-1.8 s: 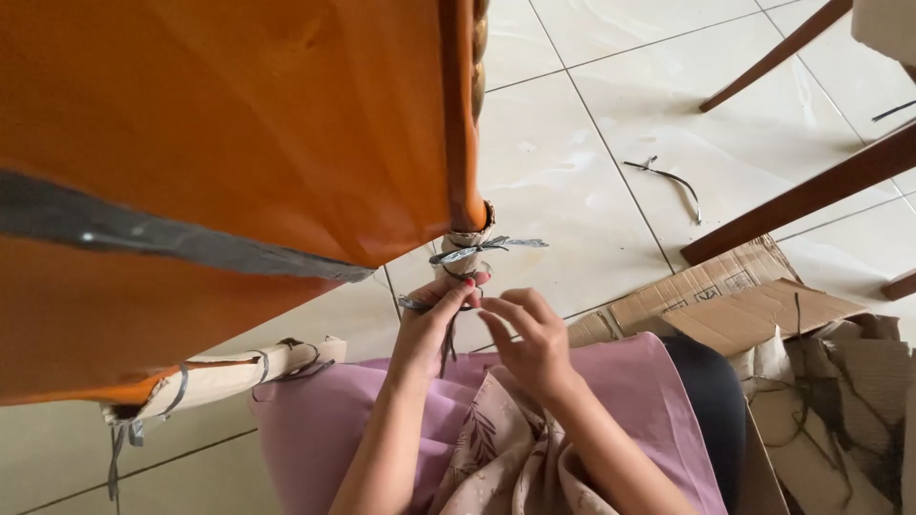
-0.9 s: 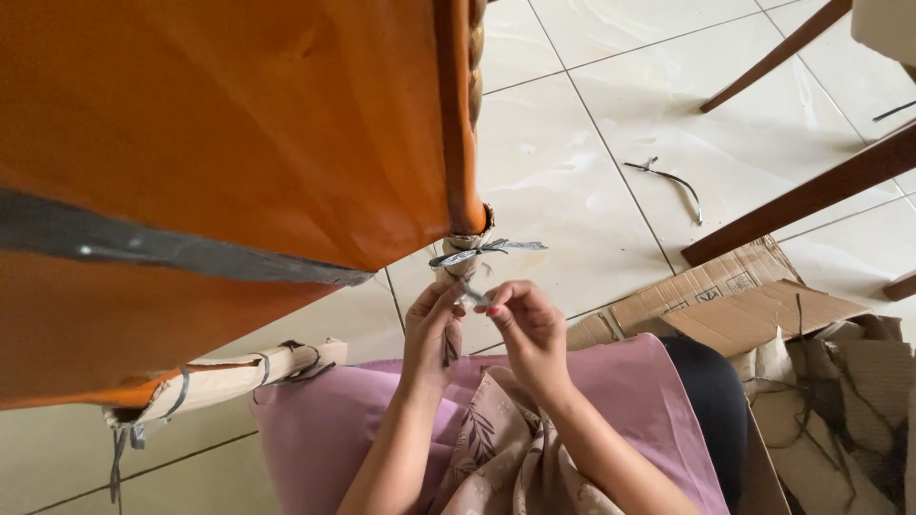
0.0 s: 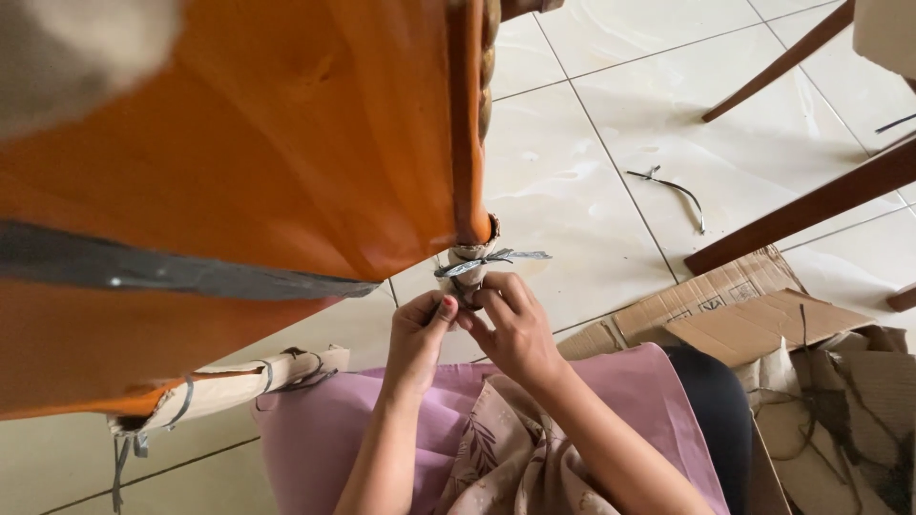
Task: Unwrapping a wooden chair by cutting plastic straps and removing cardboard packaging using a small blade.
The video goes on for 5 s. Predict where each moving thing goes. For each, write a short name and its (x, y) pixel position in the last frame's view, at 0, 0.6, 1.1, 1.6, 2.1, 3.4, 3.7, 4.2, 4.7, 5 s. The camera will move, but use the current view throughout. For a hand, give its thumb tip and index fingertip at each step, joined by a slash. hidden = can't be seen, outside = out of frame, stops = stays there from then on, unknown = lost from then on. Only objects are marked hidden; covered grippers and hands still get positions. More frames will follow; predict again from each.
short gray plastic strap: (464, 298) (460, 293) (457, 304) (466, 287) (476, 287) (472, 289) (472, 289) (472, 285) stops
left hand: (458, 295)/(469, 319) (440, 284)/(462, 299) (406, 271)/(429, 296) (394, 274)/(403, 301) (473, 298)/(474, 301) (483, 298)/(477, 287) (476, 307)/(472, 293) (471, 283)/(470, 287) (476, 293)/(469, 288) (475, 291)/(468, 285)
right hand: (455, 308)/(469, 298) (483, 292)/(475, 290) (477, 353)/(472, 359) (491, 284)/(506, 295) (500, 284)/(508, 298) (481, 291)/(474, 295) (481, 295)/(476, 288) (476, 294)/(478, 284) (473, 294)/(475, 284) (477, 286)/(489, 270)

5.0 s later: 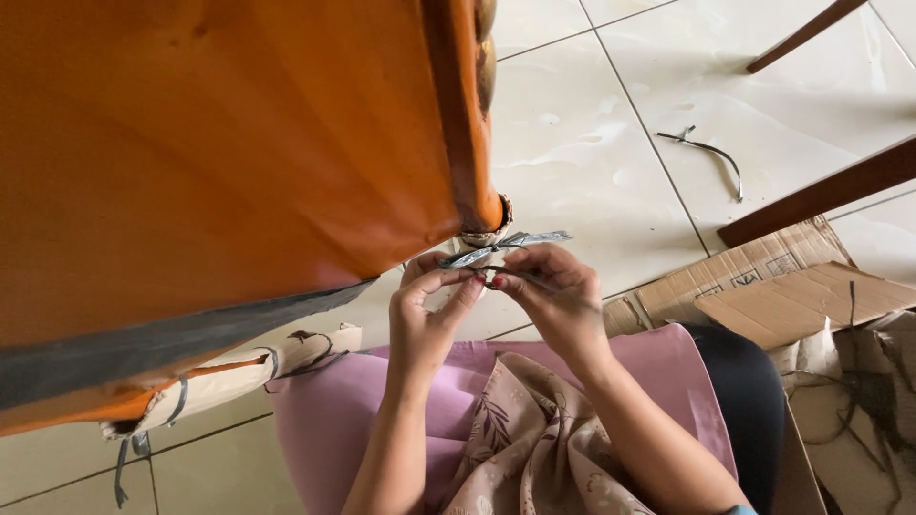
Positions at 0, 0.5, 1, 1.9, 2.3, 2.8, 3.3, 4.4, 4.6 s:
left hand: (483, 284)/(477, 277) (483, 282)/(476, 276) (485, 279)/(476, 275) (482, 292)/(479, 287) (479, 289)/(483, 277) (473, 280)/(472, 281) (466, 298)/(443, 277) (774, 441)/(792, 442) (769, 430)/(785, 432)
right hand: (485, 278)/(499, 260) (492, 287)/(481, 287) (482, 292)/(494, 279) (483, 279)/(484, 274) (495, 279)/(506, 256) (495, 276)/(493, 273) (529, 297)/(543, 243) outside/(835, 504) (841, 503)/(842, 503)

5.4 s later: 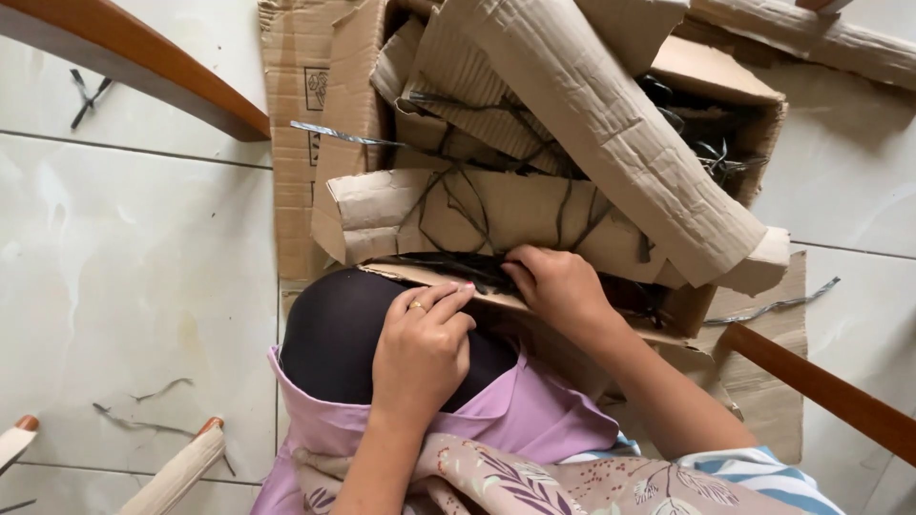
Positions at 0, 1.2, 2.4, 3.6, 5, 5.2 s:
long dark gray plastic strap: (494, 267) outside (228, 464) outside outside outside
left hand: (463, 317)/(473, 323) outside/(263, 464) (242, 509)/(245, 481) outside/(180, 508) outside outside/(214, 506)
right hand: (512, 267)/(516, 263) outside (214, 460)/(232, 417) outside outside outside/(167, 511)

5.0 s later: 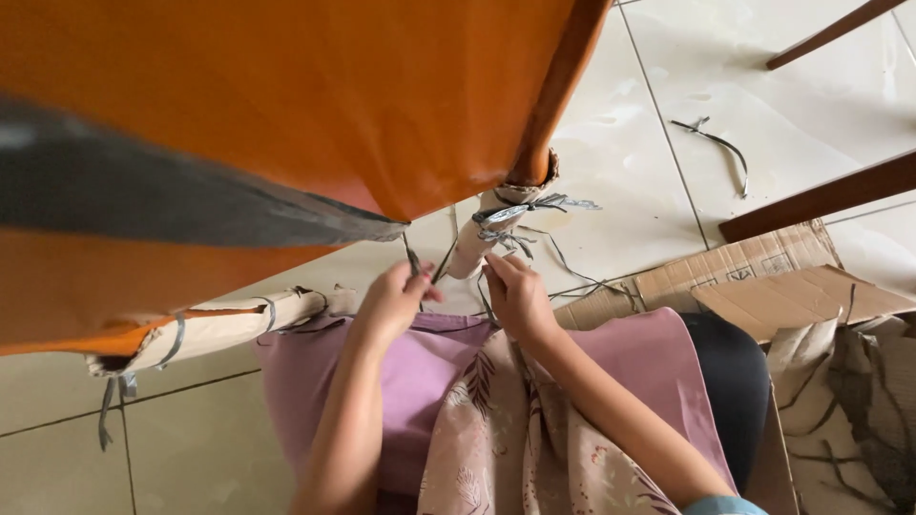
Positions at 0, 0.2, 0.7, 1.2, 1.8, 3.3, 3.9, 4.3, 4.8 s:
long dark gray plastic strap: (447, 266) (468, 282) (474, 267) (482, 262) (485, 267) (480, 263) stops
left hand: (430, 281)/(434, 275) (468, 308)/(472, 303) (489, 262)/(443, 236) (486, 247)/(464, 232) (478, 251)/(472, 249) (485, 252)/(475, 250) (482, 273)/(477, 265) (481, 275)/(481, 263) (449, 231)/(457, 253)
right hand: (484, 268)/(481, 260) (480, 269)/(475, 273) (481, 275)/(481, 293) (486, 276)/(483, 289) (491, 285)/(501, 294) (490, 283)/(489, 258) (478, 252)/(488, 244) (487, 263)/(476, 272) (470, 300)/(480, 305)

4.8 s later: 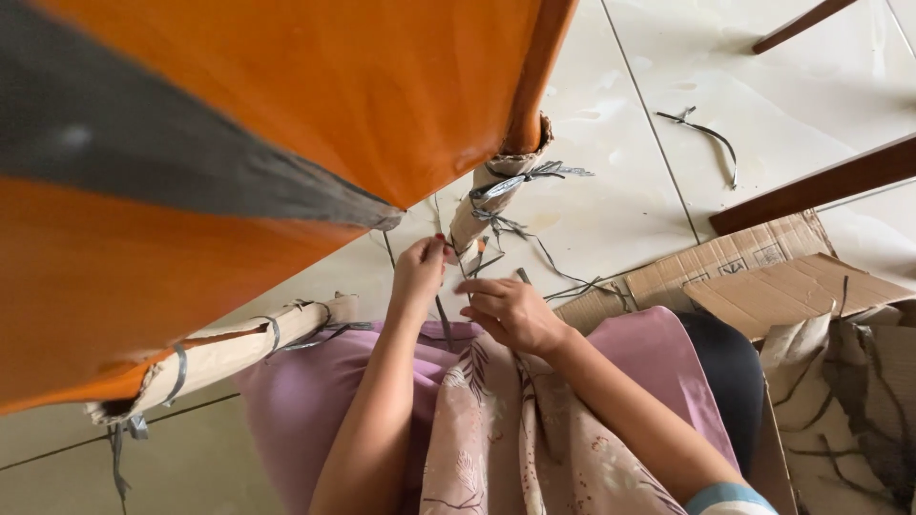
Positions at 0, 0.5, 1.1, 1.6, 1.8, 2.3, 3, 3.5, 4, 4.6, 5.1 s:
long dark gray plastic strap: (467, 267) (468, 236) (476, 238) (482, 264) (481, 265) (470, 265) (468, 262) (466, 255) stops
left hand: (440, 236)/(449, 258) (396, 216)/(409, 227) (459, 245)/(458, 246) (462, 250)/(452, 246) (464, 255)/(452, 248) (464, 254)/(458, 248) (456, 256)/(447, 248) (462, 256)/(454, 250) (443, 270)/(450, 253) (449, 258)/(451, 250) (447, 256)/(452, 247)
right hand: (463, 305)/(473, 310) (497, 235)/(503, 236) (500, 250)/(509, 251) (468, 306)/(473, 310) (439, 311)/(444, 315) (462, 267)/(454, 259) (469, 270)/(466, 264) (460, 251)/(462, 246) (451, 263)/(453, 245) (461, 256)/(458, 250) (463, 248)/(462, 245)

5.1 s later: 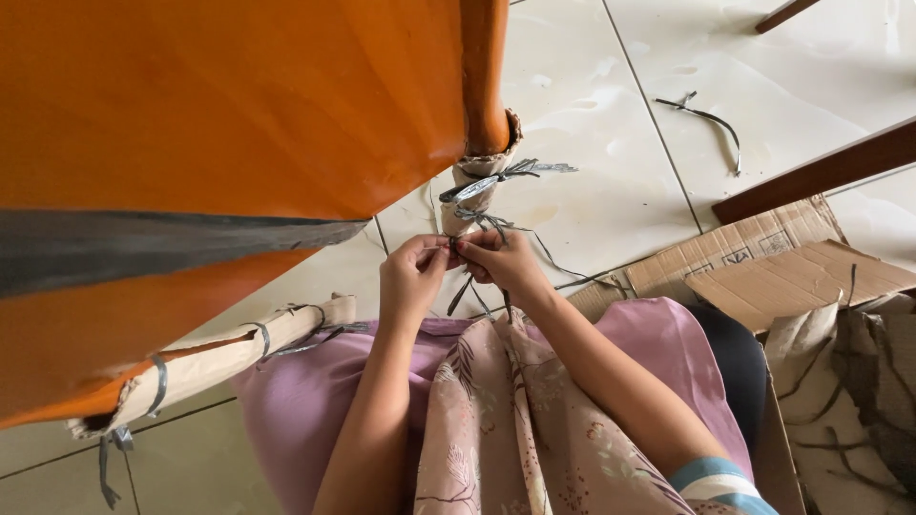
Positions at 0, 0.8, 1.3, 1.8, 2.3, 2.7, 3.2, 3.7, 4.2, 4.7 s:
orange-brown wooden chair: (255, 137) (255, 137) (255, 137) (255, 137) (255, 137) (255, 137) (255, 137) (255, 137) (335, 98) (277, 59)
long dark gray plastic strap: (455, 248) (460, 257) (462, 256) (469, 252) (471, 254) (475, 258) (485, 278) stops
left hand: (446, 254)/(451, 245) (446, 256)/(443, 253) (439, 243)/(437, 239) (431, 222)/(434, 222) (432, 212)/(432, 212) (433, 220)/(432, 216) (482, 312)/(472, 292) (411, 343)/(389, 331) (343, 301)/(285, 306) (291, 280)/(239, 288)
right hand: (463, 245)/(462, 243) (466, 270)/(480, 247) (466, 283)/(475, 287) (477, 299)/(486, 296) (494, 287)/(504, 285) (524, 295)/(535, 291) (520, 291)/(528, 277) (525, 231)/(535, 187) (543, 214)/(511, 203) (518, 244)/(497, 222)

